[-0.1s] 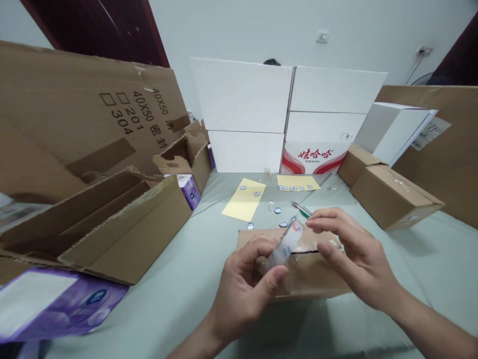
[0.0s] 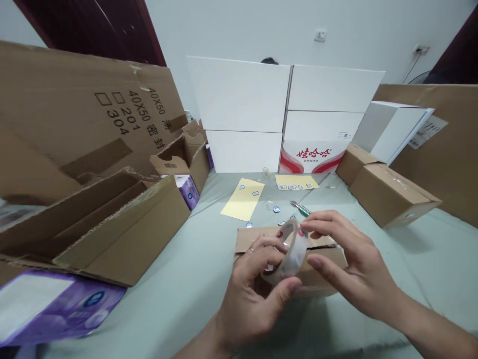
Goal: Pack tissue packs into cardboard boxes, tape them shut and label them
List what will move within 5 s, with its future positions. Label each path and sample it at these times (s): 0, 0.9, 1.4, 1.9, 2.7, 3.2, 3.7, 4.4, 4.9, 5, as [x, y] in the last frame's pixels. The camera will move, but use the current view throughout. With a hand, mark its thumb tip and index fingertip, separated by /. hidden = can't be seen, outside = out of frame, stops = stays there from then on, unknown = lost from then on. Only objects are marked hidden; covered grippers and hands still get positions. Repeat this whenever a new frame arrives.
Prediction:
roll of clear tape: [288, 250] [298, 259] [291, 254] [294, 257] [294, 245] [294, 247] [300, 244] [325, 299] [356, 270] [356, 247]
left hand: [298, 276]/[291, 277] [313, 292]/[304, 289] [289, 272]/[289, 278] [298, 251]/[296, 265] [275, 241]/[293, 231] [282, 241]/[289, 242] [287, 244]/[283, 243] [283, 254]/[279, 257] [293, 229]/[284, 238] [292, 232]/[283, 243]
right hand: [310, 251]/[302, 232] [322, 243]/[323, 257] [316, 252]/[296, 236] [313, 256]/[276, 249] [315, 243]/[293, 234] [309, 245]/[288, 237] [309, 242]/[292, 236] [311, 238]/[304, 241] [338, 261]/[319, 249] [338, 262]/[321, 251]

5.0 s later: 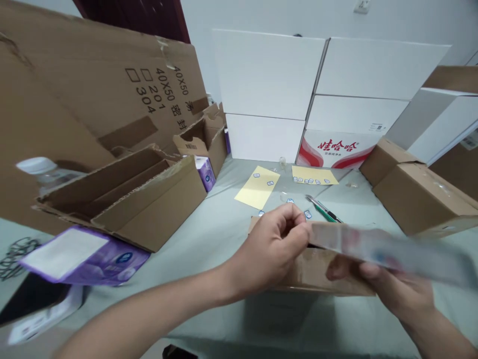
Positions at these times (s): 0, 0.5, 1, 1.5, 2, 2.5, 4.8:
roll of clear tape: [392, 255] [342, 242] [340, 251] [332, 253] [337, 255] [350, 262] [308, 210]
green utility knife: [323, 209] [323, 209] [323, 209] [323, 209] [323, 209] [333, 202] [329, 211]
left hand: [312, 226]/[302, 236] [285, 236]/[282, 246] [281, 237]/[283, 245] [287, 247]/[287, 247] [304, 242]/[314, 222] [321, 244]/[331, 229] [292, 293]/[315, 232]
right hand: [364, 267]/[342, 251] [357, 267]/[352, 269] [360, 270]/[359, 277] [350, 263]/[360, 278] [370, 236]/[348, 228] [337, 209]/[335, 204] [320, 199]/[318, 196]

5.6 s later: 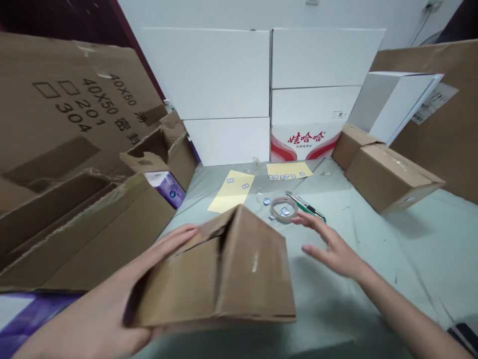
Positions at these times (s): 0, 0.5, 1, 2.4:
brown cardboard box with taped seam: [220, 274] hidden hidden [193, 300]
small blue and white label: hidden [271, 217] [233, 254] hidden
right hand: [301, 250]/[294, 216] [265, 219]/[268, 217] [269, 236]/[265, 242] [213, 298]/[192, 294]

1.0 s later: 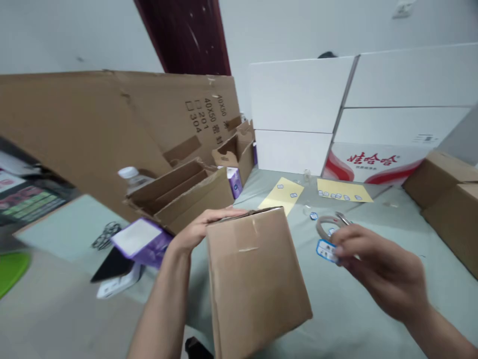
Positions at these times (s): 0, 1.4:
small blue and white label: [327, 251] [281, 260]
right hand: [337, 249]/[332, 253] [302, 280]/[276, 270]

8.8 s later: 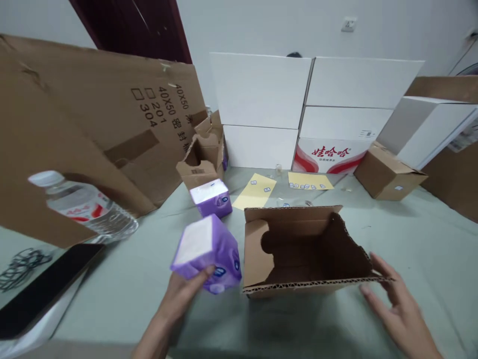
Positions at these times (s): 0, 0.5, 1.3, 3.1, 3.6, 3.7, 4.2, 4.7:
brown cardboard box with notched flaps: [306, 251] [319, 265] [319, 265] [301, 250] [303, 261] [303, 264] [281, 269] [284, 264]
purple tissue pack: [207, 254] [256, 188] [363, 203] [305, 255] hidden hidden hidden hidden
left hand: [216, 254]/[205, 237] [288, 228]/[259, 160] [285, 230]/[298, 217] [256, 283]/[260, 285] [253, 262]/[267, 239] [249, 263]/[266, 240] [292, 311]/[297, 237] [284, 287]/[301, 234]
right hand: [364, 283]/[368, 254] [337, 272]/[353, 170] [379, 229]/[364, 177] [312, 222]/[312, 191] [351, 258]/[331, 238] [352, 266]/[331, 239] [341, 241]/[331, 220] [315, 222]/[310, 224]

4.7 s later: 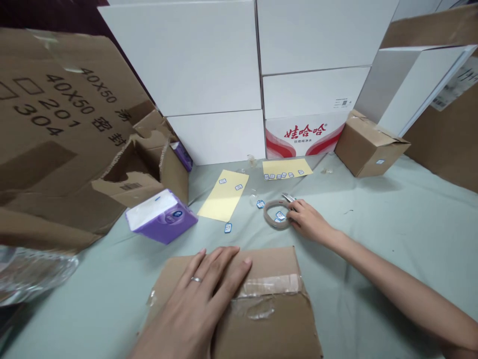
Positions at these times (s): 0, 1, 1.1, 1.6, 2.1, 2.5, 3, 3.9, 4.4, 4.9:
roll of clear tape: [279, 214] [227, 290] [225, 300] [205, 317] outside outside outside [256, 295] [248, 298] [241, 299]
brown cardboard box with notched flaps: [235, 304] [248, 296] stops
left hand: [238, 334]/[252, 262] [221, 281]/[214, 222] [215, 284]/[225, 233] [180, 326]/[208, 312] [183, 318]/[200, 308] [183, 307]/[188, 316] [181, 296]/[171, 310] [211, 269]/[213, 279] [219, 268]/[214, 281] [205, 288]/[215, 287]
right hand: [290, 220]/[285, 223] [275, 286]/[260, 291] [259, 310]/[238, 312] [261, 276]/[245, 262] [235, 279]/[227, 280] [235, 273]/[226, 269] [266, 321]/[216, 311] [284, 310]/[273, 307] [274, 315]/[291, 338] [261, 317]/[275, 321]

